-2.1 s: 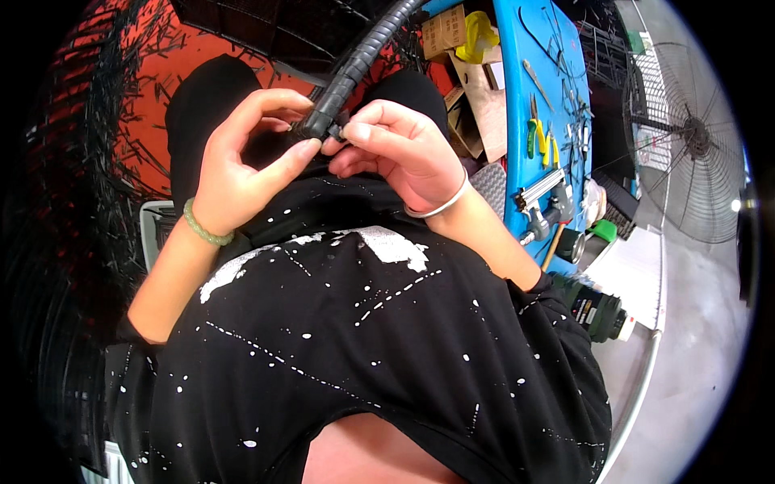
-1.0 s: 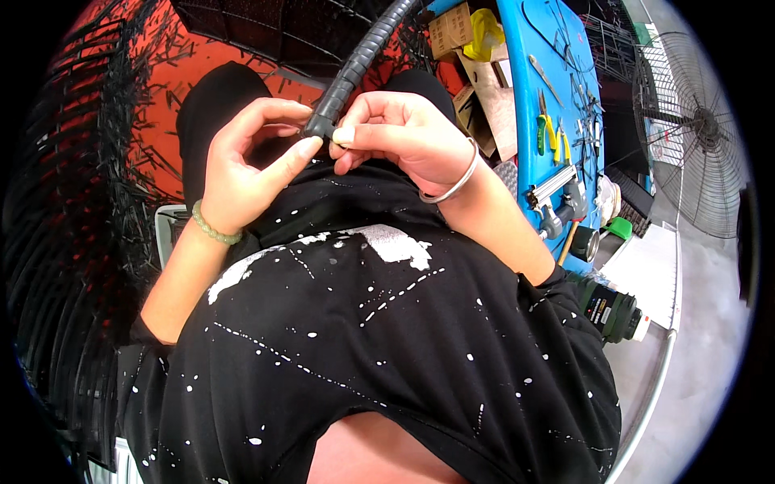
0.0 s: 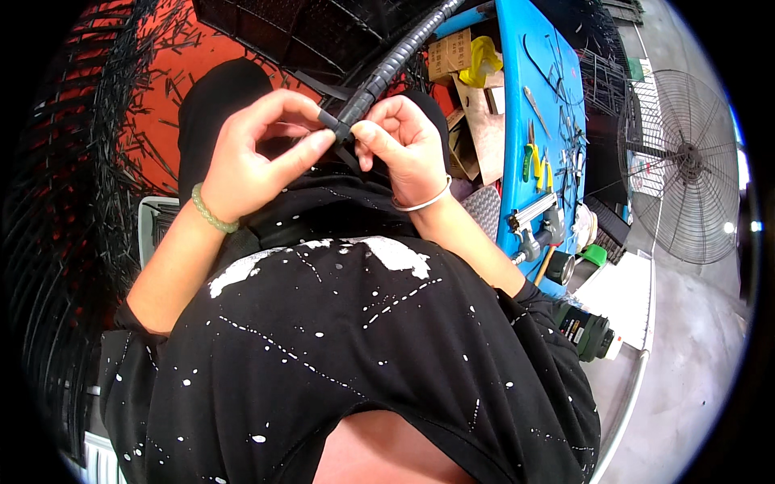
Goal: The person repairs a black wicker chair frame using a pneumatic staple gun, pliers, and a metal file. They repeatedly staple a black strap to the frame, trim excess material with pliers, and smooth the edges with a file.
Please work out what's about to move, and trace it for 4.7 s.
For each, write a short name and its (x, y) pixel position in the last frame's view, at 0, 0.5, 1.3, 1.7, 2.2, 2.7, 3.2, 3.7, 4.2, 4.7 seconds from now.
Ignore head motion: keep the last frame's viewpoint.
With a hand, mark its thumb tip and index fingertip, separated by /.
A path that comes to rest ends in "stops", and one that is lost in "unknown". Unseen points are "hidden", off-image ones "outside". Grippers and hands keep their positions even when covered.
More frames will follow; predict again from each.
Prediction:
black wicker chair frame: (361, 51) (371, 41) (370, 37) (373, 37) (372, 33) (368, 31) (361, 50) (350, 54) (356, 65) (352, 55)
black wicker strap: (339, 128) (334, 90) (333, 93) (334, 92) (336, 89) (330, 87) (319, 161) (279, 153) (334, 161) (336, 159)
gray pneumatic staple gun: (540, 226) (540, 226) (540, 226) (540, 226) (540, 226) (540, 226) (540, 226) (535, 222) (545, 227) (574, 192)
left hand: (325, 139)/(315, 124) (332, 106)/(300, 138) (314, 101)/(296, 134) (313, 98)/(292, 134) (316, 94)/(301, 125) (308, 99)/(299, 126) (293, 106)/(290, 123) (253, 96)/(261, 105) (307, 99)/(290, 135) (317, 102)/(283, 144)
right hand: (354, 137)/(369, 118) (345, 149)/(353, 102) (343, 146)/(360, 109) (339, 146)/(357, 106) (346, 134)/(365, 99) (349, 143)/(368, 106) (498, 155)/(509, 145) (550, 234)/(543, 243) (561, 230)/(550, 227) (551, 235)/(558, 202)

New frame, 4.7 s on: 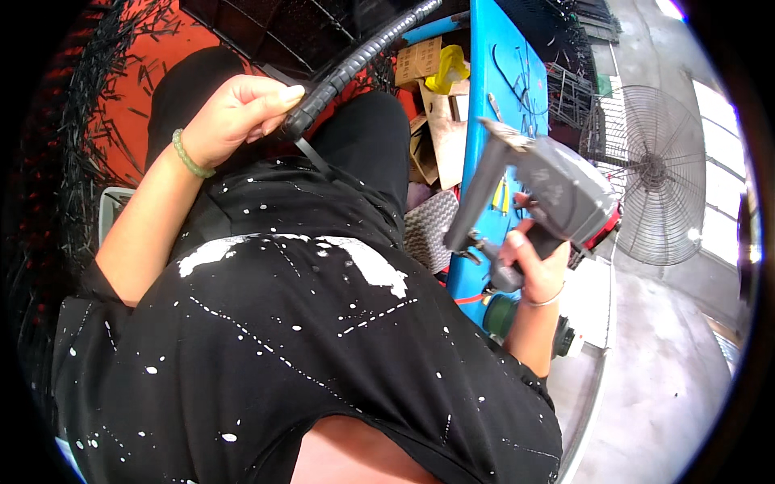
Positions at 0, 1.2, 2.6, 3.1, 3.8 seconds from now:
black wicker chair frame: (337, 48) (337, 49) (329, 38) (357, 39) (315, 59)
black wicker strap: (308, 150) (303, 143) (299, 140) (331, 135) (269, 133)
gray pneumatic staple gun: (539, 196) (440, 188) (422, 145) (445, 142) (513, 228)
left hand: (296, 91)/(256, 130) (304, 92)/(272, 133) (300, 92)/(264, 130) (327, 84)/(295, 115) (252, 61)/(231, 95)
right hand: (515, 236)/(522, 206) (418, 260)/(416, 227) (427, 240)/(427, 191) (441, 218)/(448, 183) (506, 236)/(504, 235)

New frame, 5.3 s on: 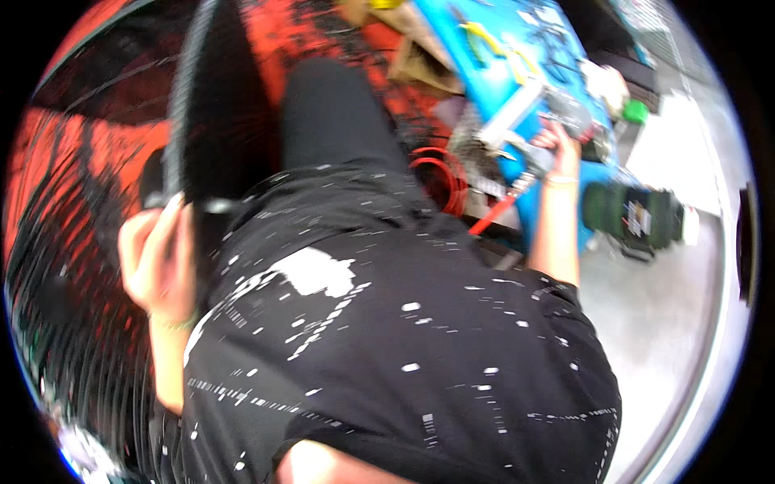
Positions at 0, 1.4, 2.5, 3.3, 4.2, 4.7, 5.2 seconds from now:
black wicker chair frame: (200, 97) (196, 99) (178, 243) (168, 238) (180, 242) (180, 242) (203, 257)
black wicker strap: (212, 206) (200, 224) (229, 312) (218, 292) (271, 315) (219, 307) (191, 283)
gray pneumatic staple gun: (542, 121) (543, 135) (522, 156) stops
left hand: (181, 216)/(176, 199) (141, 230)/(149, 210) (191, 313)/(199, 287) (209, 311)/(204, 285) (216, 322)/(205, 306) (212, 332)/(199, 329) (219, 318)/(198, 349)
right hand: (555, 124)/(542, 119) (552, 132)/(542, 137) (248, 308)/(229, 271) (226, 292)/(223, 266) (272, 305)/(250, 315) (233, 307)/(222, 299) (170, 268)/(168, 259)

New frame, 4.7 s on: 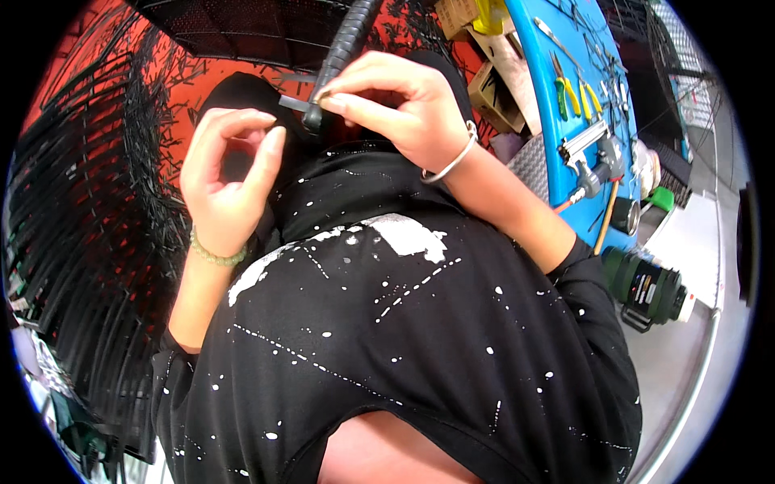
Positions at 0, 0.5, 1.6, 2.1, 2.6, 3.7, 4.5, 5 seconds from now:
black wicker chair frame: (315, 36) (311, 71) (262, 2) (269, 4) (284, 14) (349, 18) (335, 12) (335, 12)
black wicker strap: (317, 104) (287, 68) (253, 115) (250, 198) (289, 152) (355, 131) (345, 152) (317, 128)
left hand: (278, 135)/(269, 120) (307, 116)/(260, 129) (275, 117)/(235, 169) (276, 111)/(253, 172) (293, 96)/(277, 161) (324, 142)/(318, 128) (318, 157)/(317, 143) (287, 144)/(296, 132)
right hand: (333, 111)/(327, 98) (313, 33)/(304, 36) (271, 77)/(284, 78) (298, 44)/(317, 55) (310, 44)/(334, 51) (363, 144)/(373, 147) (363, 166)/(361, 161) (366, 149)/(354, 165)

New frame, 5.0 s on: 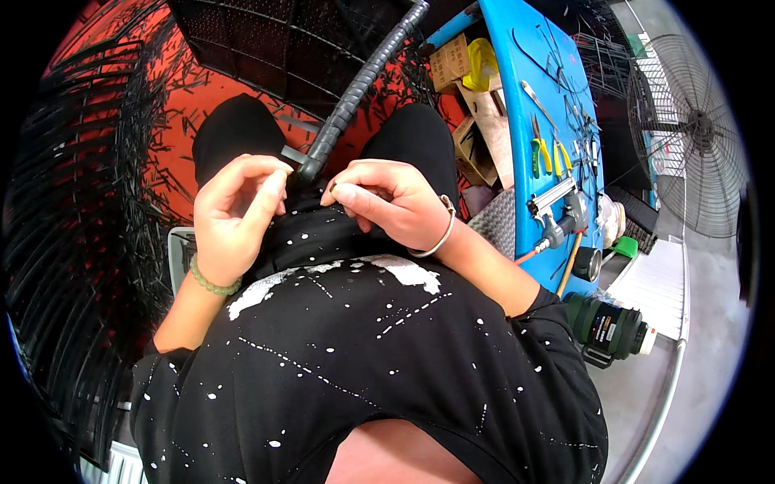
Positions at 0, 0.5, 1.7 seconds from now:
black wicker strap: (303, 169) (275, 160) hidden
left hand: (278, 180)/(286, 171) (248, 172)/(258, 163) (263, 157)/(269, 147)
right hand: (339, 194)/(328, 205) (345, 183)/(337, 164) (557, 111)/(557, 110)

